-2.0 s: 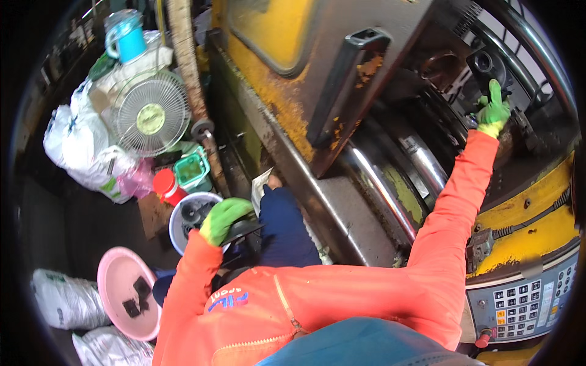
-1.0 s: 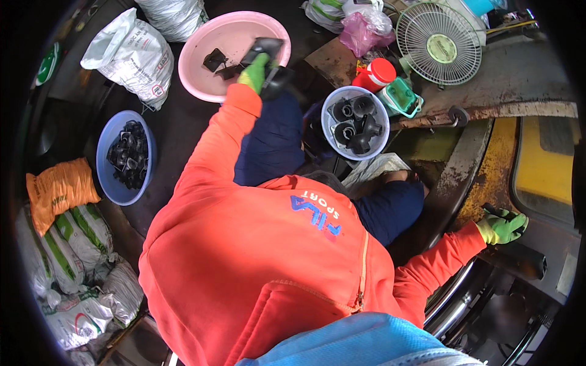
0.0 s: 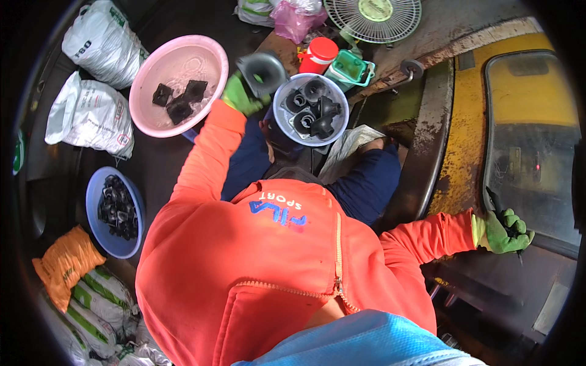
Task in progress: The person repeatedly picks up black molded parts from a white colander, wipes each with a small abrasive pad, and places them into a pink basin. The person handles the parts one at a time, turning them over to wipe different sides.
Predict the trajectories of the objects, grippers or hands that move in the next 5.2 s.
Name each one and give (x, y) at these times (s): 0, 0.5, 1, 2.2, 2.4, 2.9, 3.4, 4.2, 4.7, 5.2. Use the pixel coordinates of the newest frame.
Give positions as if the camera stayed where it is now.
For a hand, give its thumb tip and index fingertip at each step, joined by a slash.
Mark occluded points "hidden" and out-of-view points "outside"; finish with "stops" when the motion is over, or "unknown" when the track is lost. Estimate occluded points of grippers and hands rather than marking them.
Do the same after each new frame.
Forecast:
black plastic horn part: (261, 74) (291, 143) (283, 147) (283, 146) (283, 146) (283, 147) (282, 133) (345, 119) (335, 131) (319, 127)
small trimming knife: (503, 217) (490, 274) (489, 289) (487, 292) (487, 291) (488, 293) (489, 286) (369, 150) (360, 143) (351, 134)
yellow sliding machine door with window: (517, 183) (522, 216) (532, 217) stops
left hand: (253, 65)/(269, 65) (295, 137)/(296, 141) (288, 137)/(289, 140) (283, 140)/(284, 143) (284, 138)/(285, 142) (282, 140)/(284, 143) (291, 130)/(296, 130) (351, 128)/(341, 88) (326, 102)/(349, 107) (316, 100)/(339, 111)
right hand: (527, 248)/(526, 236) (503, 289)/(518, 273) (501, 299)/(516, 285) (499, 303)/(518, 285) (499, 302)/(518, 284) (498, 304)/(518, 288) (500, 299)/(520, 280) (370, 141)/(365, 132) (350, 136)/(347, 130) (351, 139)/(350, 127)

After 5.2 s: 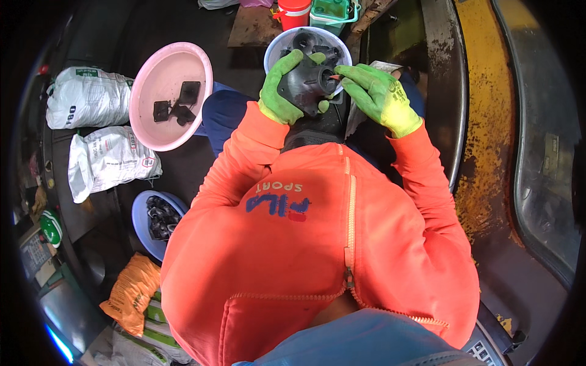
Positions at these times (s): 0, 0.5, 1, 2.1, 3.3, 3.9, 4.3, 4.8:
black plastic horn part: (307, 83) (296, 74) (299, 62) (305, 85) (298, 63) (295, 63) (193, 108) (149, 213)
small trimming knife: (343, 80) (333, 80) (328, 85) (346, 96) (327, 85) (356, 128) (357, 89) (364, 90)
left hand: (290, 56)/(323, 57) (281, 59)/(303, 40) (299, 78)/(298, 34) (290, 70)/(318, 51) (300, 83)/(296, 16) (300, 83)/(283, 22) (170, 114)/(176, 93) (139, 222)/(143, 211)
right hand: (345, 84)/(339, 71) (335, 87)/(328, 72) (325, 92)/(315, 82) (336, 82)/(324, 60) (327, 90)/(320, 74) (349, 65)/(330, 76) (354, 61)/(342, 62) (361, 66)/(350, 69)

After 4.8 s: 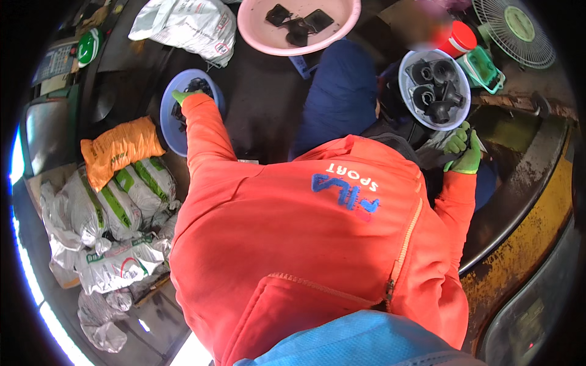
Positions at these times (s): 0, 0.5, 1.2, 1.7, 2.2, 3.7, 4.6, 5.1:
black plastic horn part: (440, 112) (440, 112) (459, 113) (467, 133) (466, 145) (463, 158) (467, 144) (476, 148)
small trimming knife: (461, 149) (457, 152) (444, 158) hidden hidden hidden hidden hidden
left hand: (179, 91)/(189, 85) (424, 87)/(427, 80) (453, 110)/(453, 100) (463, 148)/(483, 127) (465, 167)/(482, 145) (454, 176)/(478, 163) (468, 165)/(482, 139) (476, 171)/(489, 142)
right hand: (473, 131)/(465, 125) (477, 142)/(469, 131) (469, 130)/(465, 124) (464, 135)/(458, 119) (452, 138)/(460, 115) (438, 157)/(453, 127) (456, 133)/(465, 120) (464, 132)/(466, 117)

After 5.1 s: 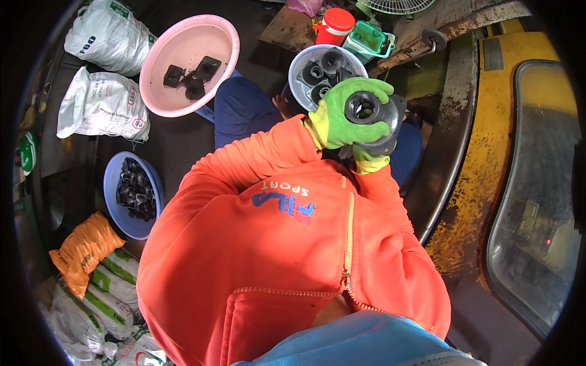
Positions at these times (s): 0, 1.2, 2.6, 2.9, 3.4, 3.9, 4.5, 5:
black plastic horn part: (373, 116) (354, 145) (355, 141) (309, 59) (350, 100) (322, 101) (321, 90) (333, 76)
small trimming knife: hidden hidden hidden (367, 133) (362, 118) (357, 103) (352, 107) (350, 106)
left hand: (382, 136)/(383, 104) (348, 166)/(373, 148) (353, 157)/(378, 137) (316, 51)/(341, 51) (327, 71)/(353, 77) (314, 70)/(339, 80) (314, 74)/(339, 67) (326, 89)/(343, 50)
right hand: (358, 108)/(356, 94) (333, 148)/(338, 120) (358, 146)/(339, 138) (382, 103)/(357, 100) (366, 98)/(356, 86) (361, 110)/(358, 95) (351, 114)/(351, 100) (344, 114)/(344, 101)

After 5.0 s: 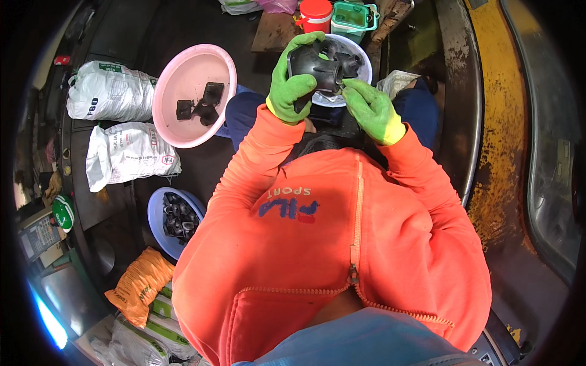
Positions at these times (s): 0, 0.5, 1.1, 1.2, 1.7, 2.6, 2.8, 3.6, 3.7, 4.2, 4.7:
black plastic horn part: (314, 67) (320, 74) (334, 88) (328, 93) (314, 86) (313, 70) (315, 74) (213, 194) (188, 216) hidden hidden
small trimming knife: (347, 89) (359, 119) (352, 101) (351, 98) (346, 84) (345, 90) (355, 97) (383, 117) (382, 119) (378, 112) (376, 119)
left hand: (309, 82)/(316, 39) (320, 97)/(320, 58) (318, 111)/(300, 46) (287, 79)/(321, 52) (300, 75)/(320, 53) (316, 88)/(315, 30) (321, 93)/(315, 38) (188, 196)/(194, 189) (177, 220)/(181, 212) (238, 91)/(240, 79) (341, 91)/(337, 73)
right hand: (344, 99)/(339, 86) (348, 96)/(333, 109) (354, 79)/(344, 63) (354, 88)/(339, 69) (350, 89)/(345, 76) (344, 96)/(336, 88) (343, 96)/(333, 98) (380, 85)/(371, 87) (380, 85)/(370, 86) (389, 87)/(385, 81) (377, 88)/(373, 87)

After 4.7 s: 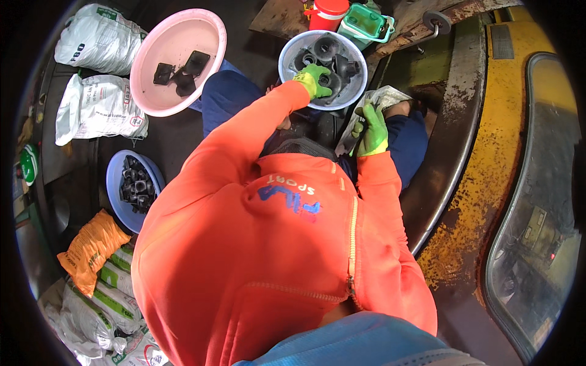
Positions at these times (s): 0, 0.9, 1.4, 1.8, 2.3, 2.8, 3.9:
black plastic horn part: (328, 85) (358, 109) (341, 125) (350, 117) (354, 112) (339, 139) (344, 131)
left hand: (329, 94)/(331, 74) (368, 129)/(362, 88) (339, 148)/(363, 120) (329, 130)/(369, 96) (361, 132)/(367, 97) (337, 162)/(364, 135) (352, 154)/(371, 122)
right hand: (369, 103)/(364, 100) (343, 110)/(350, 92) (327, 141)/(325, 112) (322, 122)/(327, 90) (337, 106)/(342, 81) (320, 148)/(319, 117) (314, 154)/(324, 101)

